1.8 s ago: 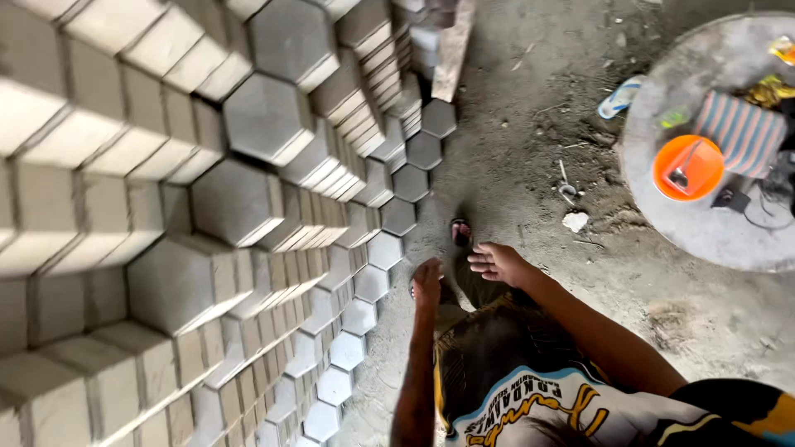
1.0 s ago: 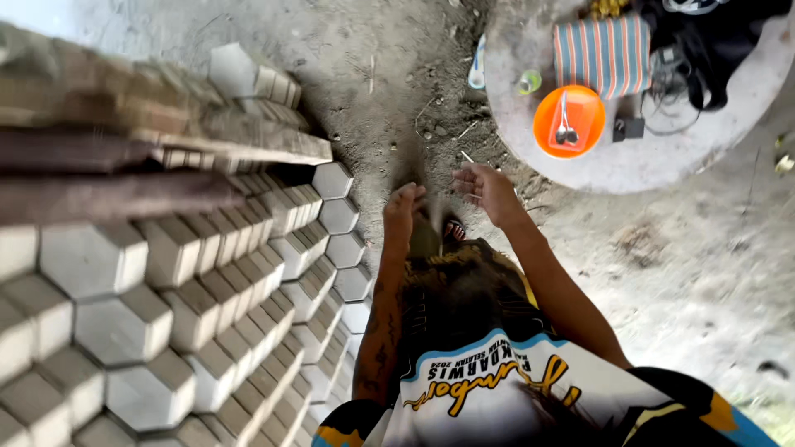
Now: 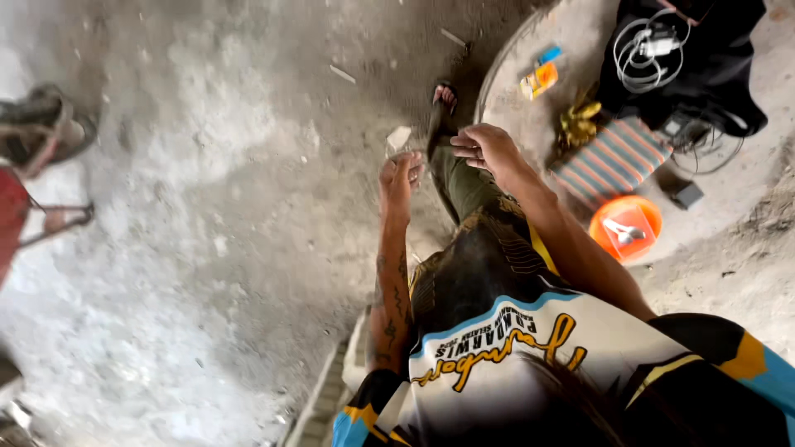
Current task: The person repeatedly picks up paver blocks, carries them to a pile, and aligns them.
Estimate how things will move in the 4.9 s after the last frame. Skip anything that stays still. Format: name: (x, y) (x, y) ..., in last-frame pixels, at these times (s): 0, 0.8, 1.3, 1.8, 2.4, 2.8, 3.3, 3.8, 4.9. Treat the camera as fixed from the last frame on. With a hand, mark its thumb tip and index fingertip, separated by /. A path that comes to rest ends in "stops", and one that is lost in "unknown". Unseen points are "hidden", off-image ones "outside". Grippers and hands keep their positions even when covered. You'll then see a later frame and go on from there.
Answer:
left hand: (411, 152)/(417, 154) outside outside unknown
right hand: (465, 125)/(459, 133) outside outside unknown

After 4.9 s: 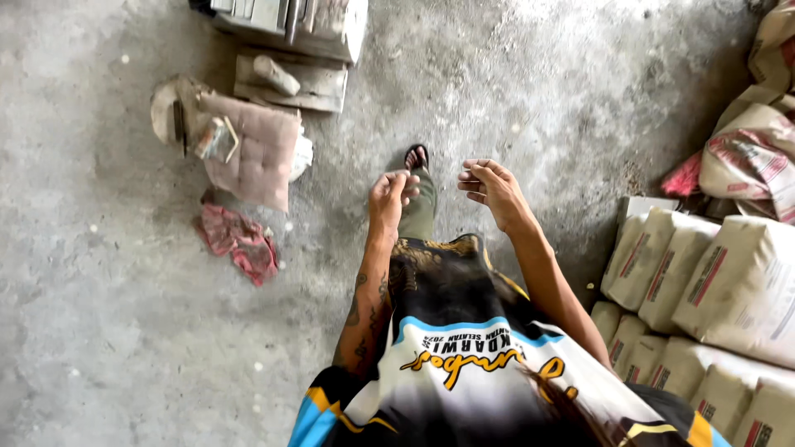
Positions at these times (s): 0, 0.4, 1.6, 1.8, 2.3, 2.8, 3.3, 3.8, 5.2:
left hand: (403, 175)/(407, 174) outside outside outside outside outside outside outside outside
right hand: (473, 169)/(465, 164) outside outside outside outside outside outside outside outside

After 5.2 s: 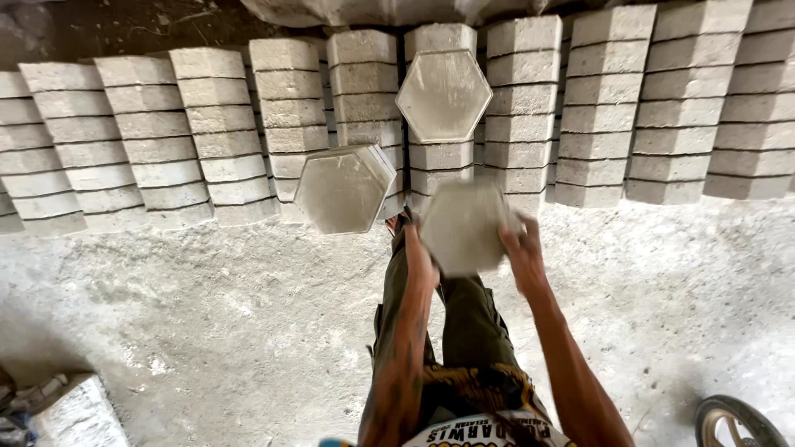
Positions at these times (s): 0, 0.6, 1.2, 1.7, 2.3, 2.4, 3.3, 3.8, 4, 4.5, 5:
stack of grey hexagonal paver blocks: (466, 227) (436, 327) outside outside outside outside outside outside outside outside outside
left hand: (421, 214)/(433, 215) (359, 363)/(376, 347) outside outside outside outside outside outside outside outside outside
right hand: (505, 220)/(510, 210) (416, 386)/(440, 348) outside outside outside outside outside outside outside outside outside

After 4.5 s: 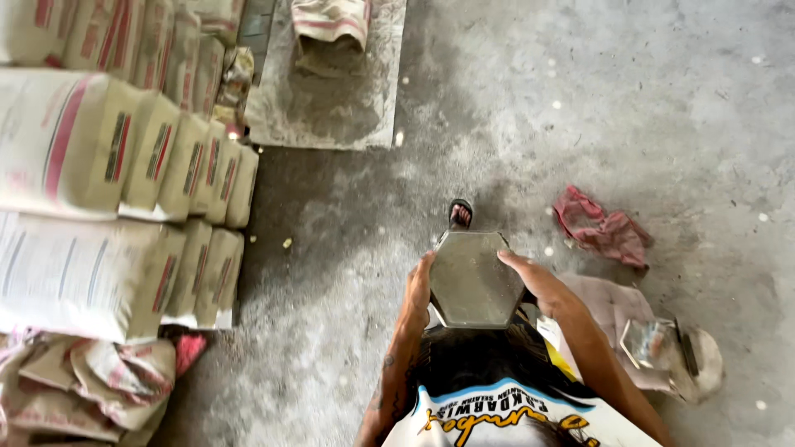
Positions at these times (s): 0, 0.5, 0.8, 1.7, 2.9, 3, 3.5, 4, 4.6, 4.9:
stack of grey hexagonal paver blocks: (473, 281) (460, 44) outside outside outside outside outside outside outside outside
left hand: (434, 246)/(444, 263) (421, 17)/(430, 39) outside outside outside outside outside outside outside outside
right hand: (492, 246)/(506, 255) outside/(496, 33) outside outside outside outside outside outside outside outside

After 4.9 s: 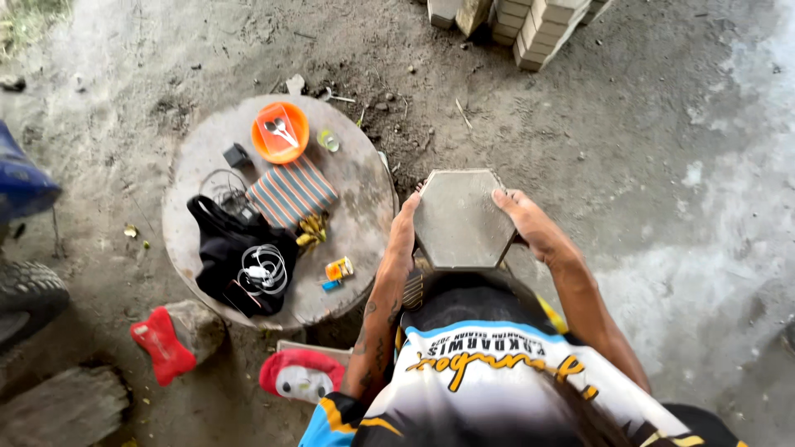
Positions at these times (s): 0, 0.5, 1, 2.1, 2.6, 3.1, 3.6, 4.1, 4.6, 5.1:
stack of grey hexagonal paver blocks: (463, 220) (393, 4) outside outside outside outside outside outside outside outside
left hand: (423, 193)/(429, 198) outside/(363, 5) outside outside outside outside outside outside outside outside
right hand: (493, 189)/(493, 200) outside outside outside outside outside outside outside outside outside

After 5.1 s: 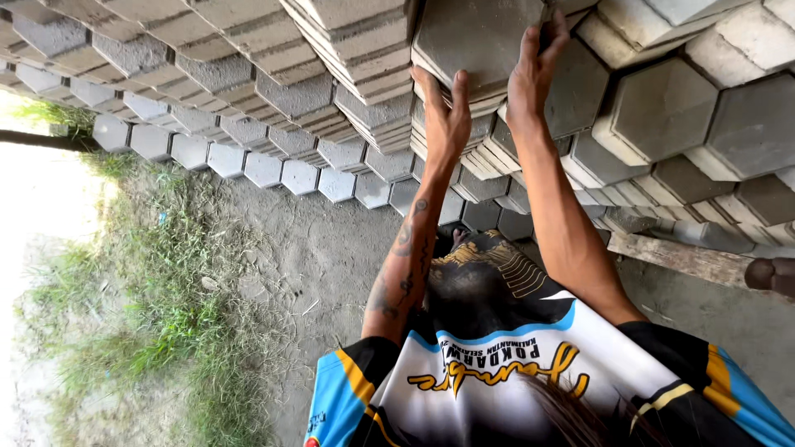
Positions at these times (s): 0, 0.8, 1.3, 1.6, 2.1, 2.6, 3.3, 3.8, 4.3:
stack of grey hexagonal paver blocks: (478, 37) (479, 40) (483, 58) (480, 64) (482, 81) (473, 63) (478, 40) (479, 38) (477, 55)
left hand: (462, 80)/(415, 72) (462, 94)/(437, 84) (446, 96)/(419, 82) (470, 107)/(463, 106) (450, 106)/(420, 108) (451, 80)/(406, 102) (455, 48)/(407, 86) (463, 81)/(443, 87) (466, 85)/(456, 98)
right hand: (536, 34)/(556, 15) (533, 40)/(542, 18) (505, 96)/(545, 77) (517, 86)/(542, 62) (517, 94)/(552, 78) (456, 134)/(522, 92) (461, 108)/(527, 73) (513, 62)/(532, 42) (515, 61)/(539, 40)

